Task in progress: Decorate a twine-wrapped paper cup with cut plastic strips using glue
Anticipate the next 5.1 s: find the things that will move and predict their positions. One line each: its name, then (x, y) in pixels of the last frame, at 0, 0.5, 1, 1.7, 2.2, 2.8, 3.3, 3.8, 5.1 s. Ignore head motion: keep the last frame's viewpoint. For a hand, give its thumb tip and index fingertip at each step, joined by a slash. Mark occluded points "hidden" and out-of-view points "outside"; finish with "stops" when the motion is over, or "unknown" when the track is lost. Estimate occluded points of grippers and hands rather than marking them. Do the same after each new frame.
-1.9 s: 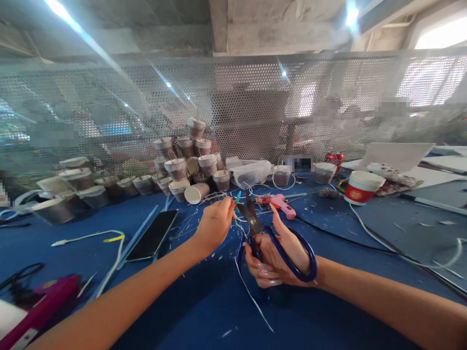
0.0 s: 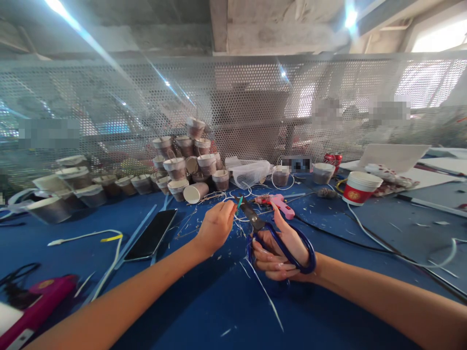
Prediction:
thin white plastic strip: (266, 295) (263, 295) (270, 295) (269, 294) (258, 296) (247, 304) (264, 304) (252, 303) (257, 305)
left hand: (235, 207)/(233, 218) (233, 207)/(232, 219) (235, 209)/(233, 220) (234, 209)/(232, 221) (233, 208)/(231, 220) (237, 212)/(233, 220) (238, 216)/(236, 219) (236, 216)/(235, 218) (226, 208)/(222, 216)
right hand: (276, 208)/(265, 249) (278, 208)/(265, 250) (275, 209)/(267, 248) (275, 209)/(267, 249) (276, 208)/(259, 250) (267, 215)/(259, 252) stops

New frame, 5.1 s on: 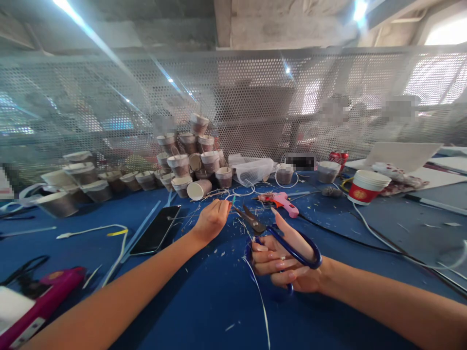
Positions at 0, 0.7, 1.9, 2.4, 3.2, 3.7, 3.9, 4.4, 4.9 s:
blue-handled scissors: (266, 235) (264, 237) (264, 231) (266, 231) (276, 213) (282, 207) (283, 207) (278, 212) (278, 212)
thin white plastic strip: (262, 301) (257, 305) (256, 295) (263, 294) (263, 267) (263, 245) stops
thin piece of twine: (182, 218) (194, 223) (196, 231) (196, 231) (197, 235) (222, 192) (222, 190) (223, 189) hidden
left hand: (230, 205)/(226, 213) (227, 205)/(228, 209) (236, 209)/(231, 220) (236, 211)/(232, 223) (236, 208)/(240, 200) (226, 198)/(227, 186) (229, 193)/(226, 180) (234, 191)/(225, 184) (245, 201)/(243, 199)
right hand: (270, 212)/(267, 248) (273, 212)/(263, 253) (281, 208)/(258, 246) (278, 210)/(266, 249) (290, 193)/(270, 229) (288, 193)/(274, 217) (285, 192)/(279, 217) (278, 195)/(277, 227) (283, 197)/(274, 224)

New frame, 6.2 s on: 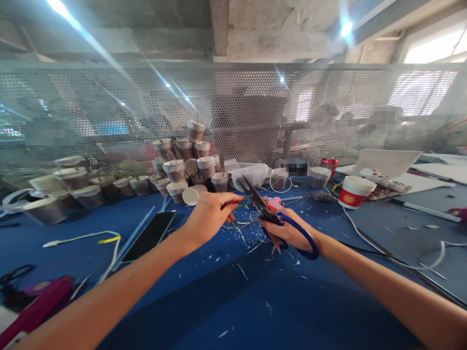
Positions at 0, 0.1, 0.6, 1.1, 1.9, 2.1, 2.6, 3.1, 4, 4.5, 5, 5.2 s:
blue-handled scissors: (271, 216) (272, 216) (273, 216) (278, 211) (271, 215) (272, 213) (274, 214) (289, 221) stops
thin piece of twine: hidden hidden hidden (213, 209) (206, 228) (193, 258) hidden hidden hidden hidden hidden hidden
left hand: (238, 205)/(244, 200) (239, 206)/(246, 200) (239, 206)/(247, 201) (241, 207)/(246, 206) (239, 206)/(248, 191) (245, 217)/(255, 203) (243, 210)/(246, 198) (231, 213)/(243, 198) (201, 206)/(193, 188) (202, 207)/(199, 187) (229, 195)/(230, 187) (239, 182)/(239, 177)
right hand: (261, 222)/(275, 239) (262, 225)/(275, 238) (263, 226)/(275, 238) (264, 213)/(275, 224) (270, 222)/(278, 218) (273, 219)/(276, 215) (276, 213)/(272, 208) (262, 219)/(266, 233) (265, 216)/(263, 221) (270, 188)/(274, 187) (264, 191)/(266, 187) (262, 194)/(264, 191)

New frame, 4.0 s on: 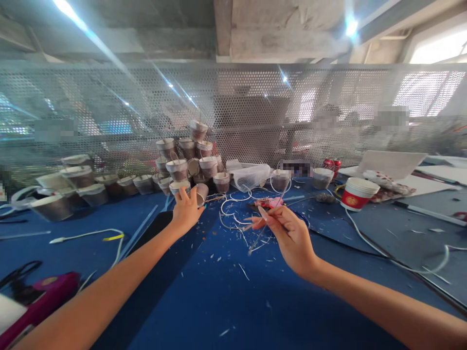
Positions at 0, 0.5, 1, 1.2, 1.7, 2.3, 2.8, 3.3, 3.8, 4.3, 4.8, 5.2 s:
translucent pleated plastic sheet: (251, 177) (251, 177) (251, 177) (251, 177) (257, 169) (255, 107) (223, 179) (230, 194) (226, 193) (227, 212) (240, 225) (250, 218)
left hand: (203, 205)/(195, 187) (204, 206)/(202, 186) (231, 195)/(232, 187) (241, 182)/(241, 177) (256, 172)/(254, 167) (225, 117)/(241, 120) (197, 187)/(214, 188) (201, 214)/(211, 208) (203, 210)/(211, 204) (211, 221)/(214, 211) (212, 219)/(208, 204) (232, 244)/(226, 206)
right hand: (267, 217)/(265, 222) (272, 189)/(276, 187) (265, 191)/(268, 188) (263, 194)/(265, 191) (266, 224)/(265, 216) (250, 213)/(257, 209) (249, 185)/(248, 189) (264, 197)/(267, 198) (259, 204)/(259, 194) (254, 217)/(243, 215) (250, 214)/(246, 211) (256, 204)/(252, 207)

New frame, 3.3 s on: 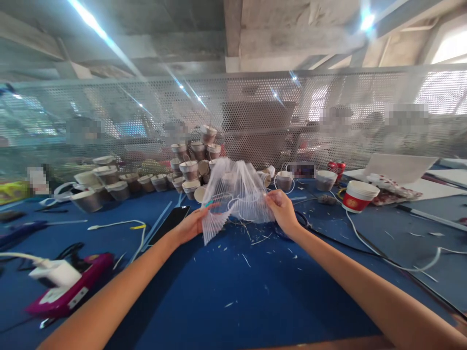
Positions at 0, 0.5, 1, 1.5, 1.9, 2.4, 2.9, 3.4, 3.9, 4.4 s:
translucent pleated plastic sheet: (235, 193) (232, 192) (232, 208) (244, 219) (252, 213) (253, 210) (259, 205) (245, 196) (241, 185) (239, 197)
left hand: (211, 208)/(219, 204) (212, 205)/(218, 201) (218, 215)/(221, 207) (219, 213)/(216, 201) (236, 233)/(231, 202) (233, 244)/(248, 247) (231, 253)/(238, 242) (239, 241)/(248, 219) (222, 222)/(224, 206) (223, 209)/(226, 204)
right hand: (264, 196)/(267, 197) (259, 202)/(260, 193) (254, 212)/(245, 210) (251, 209)/(248, 208) (256, 201)/(254, 204) (270, 190)/(268, 194) (275, 187)/(271, 190) (261, 195)/(260, 188) (253, 212)/(243, 197) (257, 202)/(252, 200)

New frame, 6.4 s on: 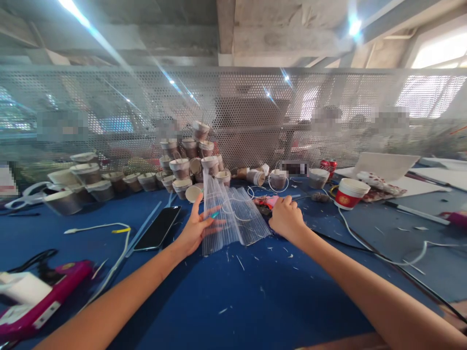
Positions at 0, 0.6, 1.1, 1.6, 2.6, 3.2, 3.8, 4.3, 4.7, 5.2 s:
blue-handled scissors: (280, 224) (280, 224) (280, 220) (283, 198) (279, 194) (281, 200) (281, 202) (281, 193) (279, 198) (284, 194)
translucent pleated plastic sheet: (230, 216) (224, 213) (228, 212) (233, 204) (209, 223) (209, 225) (210, 225) (216, 224) (234, 171) (226, 201)
left hand: (216, 218)/(201, 194) (209, 214)/(201, 193) (211, 214)/(210, 200) (204, 212)/(203, 200) (195, 213)/(196, 206) (200, 215)/(201, 209) (202, 215)/(203, 208) (214, 214)/(214, 206) (243, 178)/(241, 159) (223, 205)/(218, 199)
right hand: (276, 218)/(280, 203) (281, 220)/(283, 201) (278, 219)/(284, 201) (279, 202)/(288, 190) (280, 199)/(280, 189) (281, 205)/(288, 190) (283, 207)/(290, 198) (278, 197)/(285, 186) (269, 196)/(275, 196) (278, 191)/(280, 194)

